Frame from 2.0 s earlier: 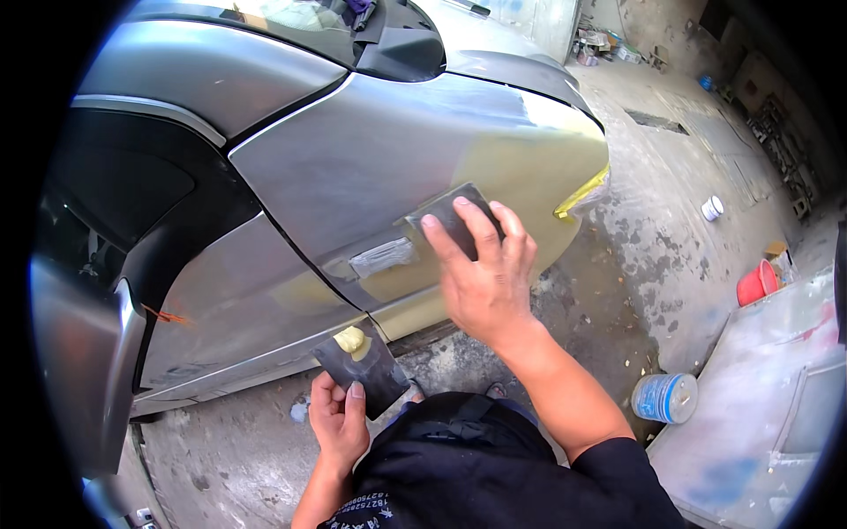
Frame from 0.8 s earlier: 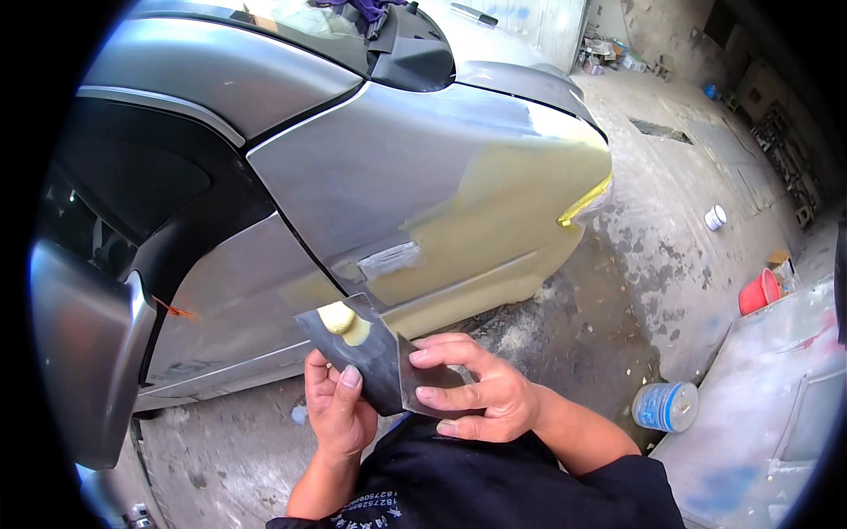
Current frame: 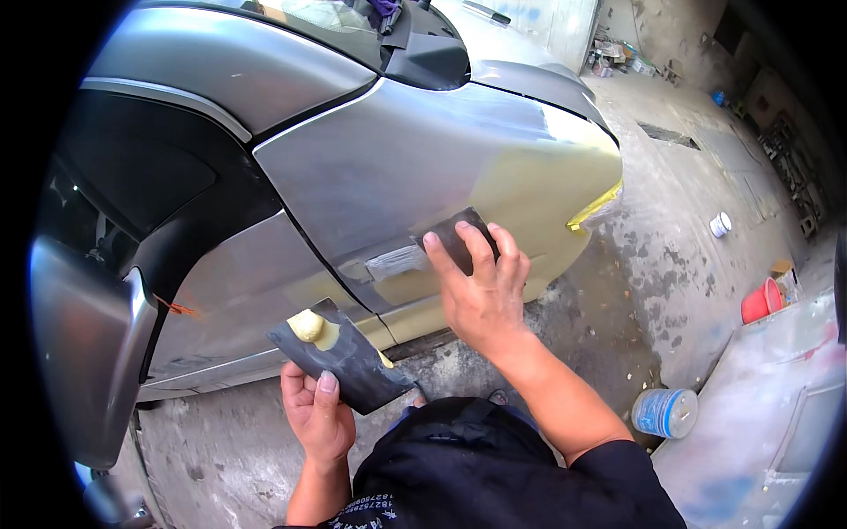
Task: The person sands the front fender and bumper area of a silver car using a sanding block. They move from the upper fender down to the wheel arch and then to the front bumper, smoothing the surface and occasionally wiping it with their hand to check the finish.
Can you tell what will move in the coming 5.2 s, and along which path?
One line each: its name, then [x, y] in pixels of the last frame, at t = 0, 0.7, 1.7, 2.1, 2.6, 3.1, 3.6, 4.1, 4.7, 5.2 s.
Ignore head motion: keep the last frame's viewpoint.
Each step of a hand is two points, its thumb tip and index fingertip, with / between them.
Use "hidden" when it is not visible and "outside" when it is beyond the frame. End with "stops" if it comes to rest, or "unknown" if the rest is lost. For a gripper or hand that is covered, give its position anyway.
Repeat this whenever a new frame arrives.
metal putty plate with yellow filler: [339, 354] [344, 349] [364, 336] [363, 329] [331, 345] [338, 348] stops
plain dark metal scraper blade: [458, 242] [483, 240] [506, 296] [452, 338] [469, 238] [457, 242] [462, 240] [456, 244] [480, 238] [471, 232]
left hand: [326, 381]/[309, 349] [330, 373]/[315, 344] [350, 360]/[333, 328] [360, 361]/[339, 333] [325, 374]/[300, 348] [331, 376]/[309, 351] [333, 378]/[311, 352] stops
right hand: [458, 272]/[432, 241] [478, 267]/[465, 231] [495, 330]/[494, 284] [458, 382]/[442, 354] [465, 270]/[451, 236] [456, 275]/[440, 241] [457, 273]/[444, 240] [453, 272]/[435, 241] [475, 269]/[464, 234] [467, 270]/[456, 232]

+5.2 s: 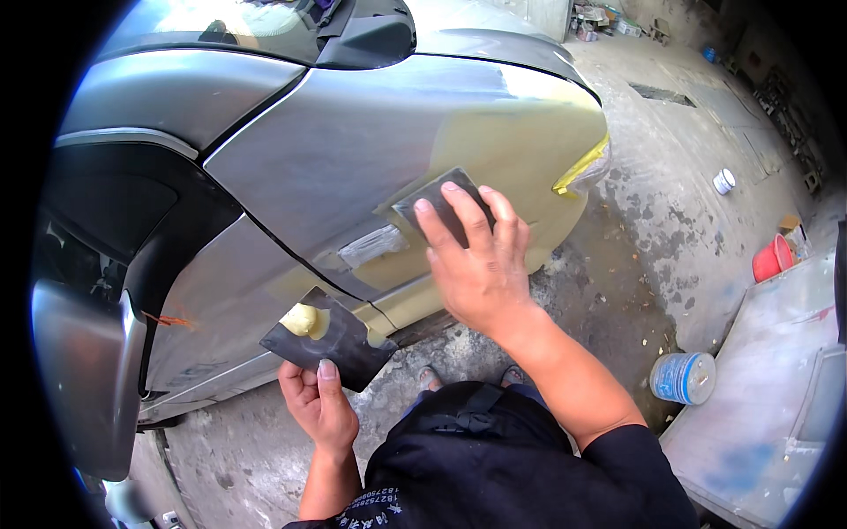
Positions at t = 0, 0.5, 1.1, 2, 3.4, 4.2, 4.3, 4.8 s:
metal putty plate with yellow filler: [330, 339] [324, 339] [327, 333] [330, 335] [404, 348] [412, 373] [408, 385] [505, 413]
plain dark metal scraper blade: [443, 208] [436, 217] [440, 197] [446, 224] [532, 339] [468, 402] [454, 420] [490, 461]
left hand: [324, 368]/[304, 345] [321, 368]/[300, 347] [323, 360]/[302, 337] [325, 362]/[304, 340] [397, 370]/[376, 344] [398, 392]/[387, 366] [396, 403]/[394, 378] [328, 282]/[332, 261]
right hand: [445, 247]/[426, 209] [443, 258]/[420, 220] [448, 237]/[425, 200] [454, 253]/[428, 221] [536, 357]/[528, 327] [467, 409]/[468, 401] [452, 423]/[455, 417] [498, 456]/[498, 459]

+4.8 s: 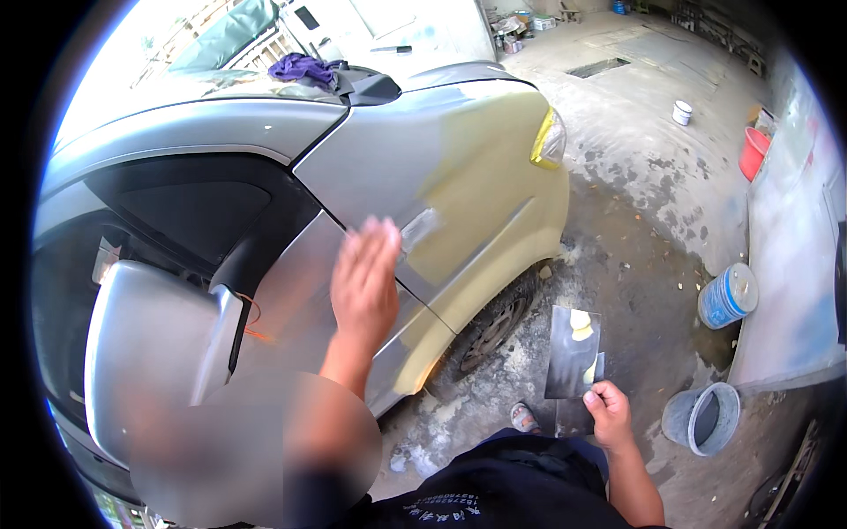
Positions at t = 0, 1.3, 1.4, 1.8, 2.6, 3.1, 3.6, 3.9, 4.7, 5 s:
metal putty plate with yellow filler: [573, 352] [619, 425] [612, 423] [619, 433] [611, 443] [613, 458] [573, 472] [563, 501] [539, 503] [542, 469]
plain dark metal scraper blade: [580, 403] [585, 474] [579, 474] [588, 484] [585, 494] [570, 500] [524, 508] outside outside [509, 500]
left hand: [392, 260]/[393, 234] [436, 166]/[416, 109] [434, 179]/[417, 121] [409, 236]/[398, 179] [366, 302]/[367, 256] [395, 339]/[414, 304] [410, 341]/[428, 311] [412, 341]/[432, 310] [413, 381]/[432, 360] [420, 392]/[431, 367]
right hand: [585, 394]/[587, 399] [604, 468]/[602, 472] [600, 466]/[598, 469] [607, 474]/[604, 478] [603, 482]/[601, 486] [591, 495]/[588, 498] [546, 506]/[543, 506] outside outside [525, 499]/[524, 501]

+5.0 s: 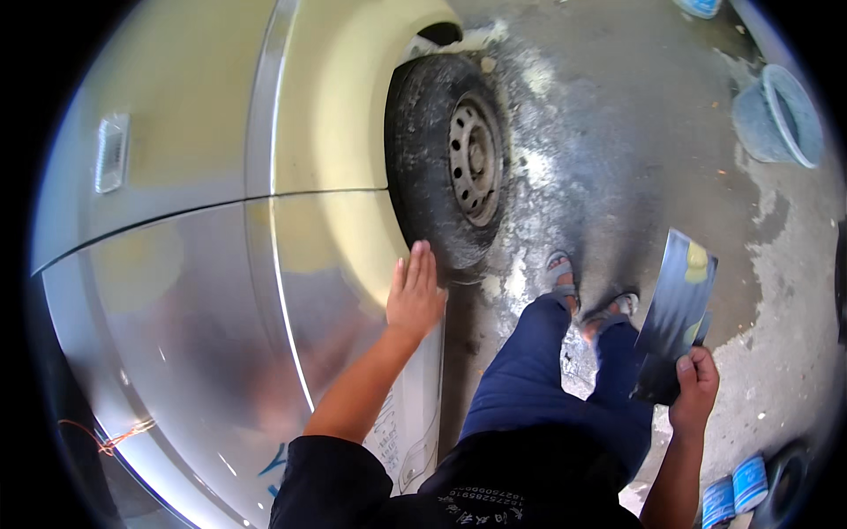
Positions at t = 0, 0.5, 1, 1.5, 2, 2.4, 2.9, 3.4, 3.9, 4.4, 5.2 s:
metal putty plate with yellow filler: [678, 294] [617, 218] [590, 208] [584, 224] [590, 223] [584, 225] [526, 222] [522, 210] [522, 205] [521, 204] [481, 213]
plain dark metal scraper blade: [658, 377] [634, 275] [617, 256] [614, 266] [617, 264] [612, 266] [567, 208] [419, 176] [394, 181] [392, 190] [522, 183]
left hand: [443, 295]/[427, 256] [427, 262]/[399, 238] [458, 296]/[438, 280] [408, 193]/[367, 175] [406, 191]/[363, 174] [466, 238]/[436, 217] [531, 247]/[529, 242] [519, 228]/[521, 221] [519, 224]/[521, 217] [518, 222]/[520, 216] [490, 233]/[484, 223]
right hand: [680, 361]/[680, 364] [644, 260]/[645, 261] [621, 239]/[623, 241] [615, 251]/[619, 251] [620, 251]/[623, 250] [612, 251]/[617, 251] [573, 221]/[575, 216] [427, 177]/[402, 143] [402, 179]/[374, 149] [402, 187]/[375, 158] [548, 197]/[513, 190]

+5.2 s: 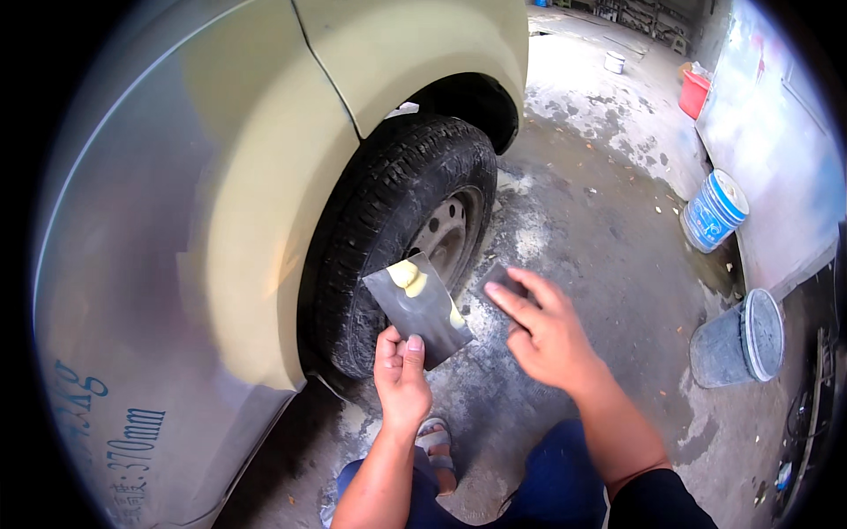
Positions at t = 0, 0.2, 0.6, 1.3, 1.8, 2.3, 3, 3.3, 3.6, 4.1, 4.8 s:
metal putty plate with yellow filler: [418, 308] [420, 311] [446, 316] [456, 319] [460, 318] [463, 317] [461, 328] [458, 332] [463, 329] [464, 330] [458, 348]
plain dark metal scraper blade: [503, 291] [484, 317] [472, 225] [365, 156] [376, 124] [383, 130] [338, 163] [372, 188] [363, 184] [351, 187] [354, 237]
left hand: [413, 339]/[413, 323] [416, 341]/[414, 325] [434, 343]/[430, 332] [442, 343]/[441, 332] [442, 343]/[442, 332] [445, 343]/[443, 333] [448, 344]/[445, 332] [446, 345]/[443, 333] [451, 347]/[446, 335] [451, 350]/[447, 334] [450, 357]/[447, 338]
right hand: [521, 328]/[490, 290] [497, 356]/[473, 324] [484, 271]/[457, 225] [396, 207]/[347, 173] [406, 171]/[360, 136] [407, 175]/[362, 146] [372, 213]/[321, 185] [398, 237]/[354, 207] [389, 229]/[342, 204] [378, 230]/[328, 210] [381, 273]/[331, 261]

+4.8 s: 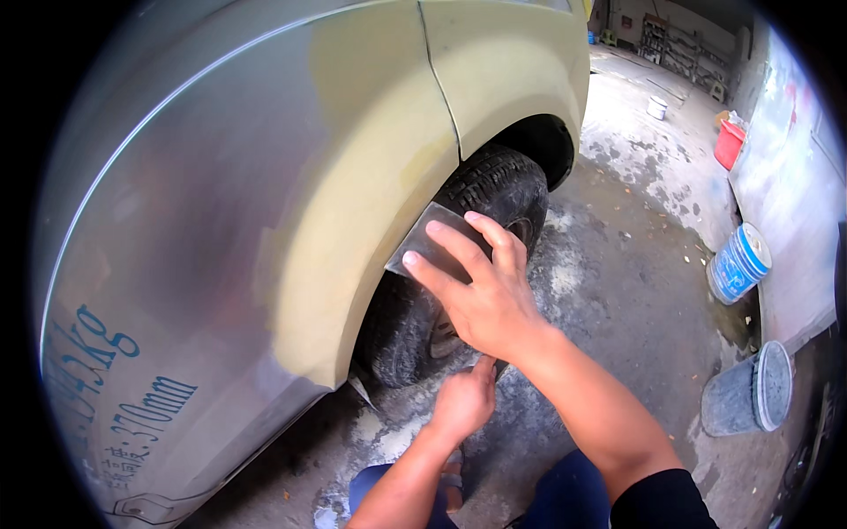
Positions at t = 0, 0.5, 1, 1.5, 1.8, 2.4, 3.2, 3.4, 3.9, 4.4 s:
metal putty plate with yellow filler: [500, 368] [503, 365] [515, 347] [523, 337] [514, 359] [499, 359] [479, 358] [475, 369] [485, 329] [474, 374]
plain dark metal scraper blade: [435, 246] [459, 222] [409, 295] [424, 244] [479, 184] [470, 259] [448, 198] [447, 235] [512, 220] [434, 244]
left hand: [491, 375]/[491, 357] [489, 379]/[492, 363] [496, 382]/[499, 364] [491, 388]/[488, 370] [488, 388]/[492, 367] [480, 370]/[482, 360] [470, 355]/[470, 343] [469, 351]/[471, 339] [474, 350]/[473, 338] [462, 350]/[463, 336]
right hand: [453, 285]/[412, 265] [453, 270]/[440, 220] [410, 340]/[384, 299] [418, 293]/[401, 239] [468, 228]/[465, 172] [465, 312]/[460, 253] [435, 240]/[433, 187] [452, 283]/[442, 227] [502, 254]/[507, 204] [436, 284]/[427, 238]

